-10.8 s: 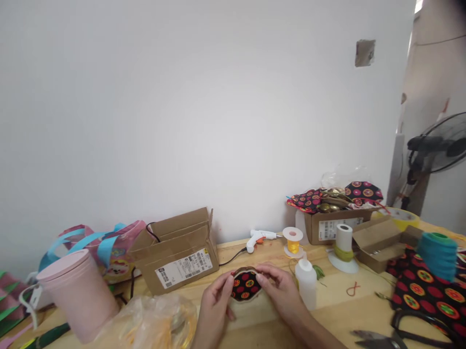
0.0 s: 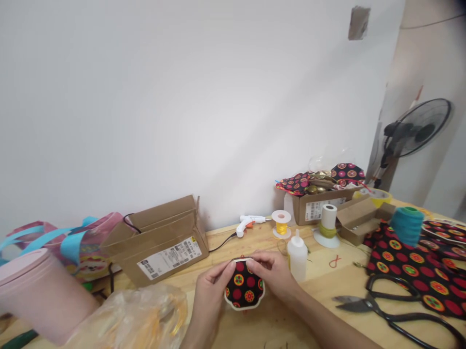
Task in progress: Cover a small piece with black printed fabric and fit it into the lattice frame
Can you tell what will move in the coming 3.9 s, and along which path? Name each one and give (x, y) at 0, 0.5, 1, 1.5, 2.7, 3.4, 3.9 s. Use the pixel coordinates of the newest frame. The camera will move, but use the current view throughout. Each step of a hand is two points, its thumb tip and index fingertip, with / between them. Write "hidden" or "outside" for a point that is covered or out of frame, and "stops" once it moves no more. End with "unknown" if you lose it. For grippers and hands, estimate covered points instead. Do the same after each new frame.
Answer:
cream lattice frame with black printed fabric insert: (244, 285) (247, 282) (245, 289) (247, 300) (237, 276) (239, 273) (244, 274)
left hand: (236, 265)/(240, 258) (236, 265)/(237, 258) (230, 263)/(237, 261) (234, 270)/(240, 271) (241, 275)/(245, 268) (241, 272)/(242, 263) (228, 262)/(233, 249)
right hand: (248, 260)/(242, 263) (245, 269)/(239, 270) (246, 272)/(238, 272) (246, 276)/(241, 281) (248, 265)/(243, 272) (249, 260)/(239, 264) (255, 251)/(244, 254)

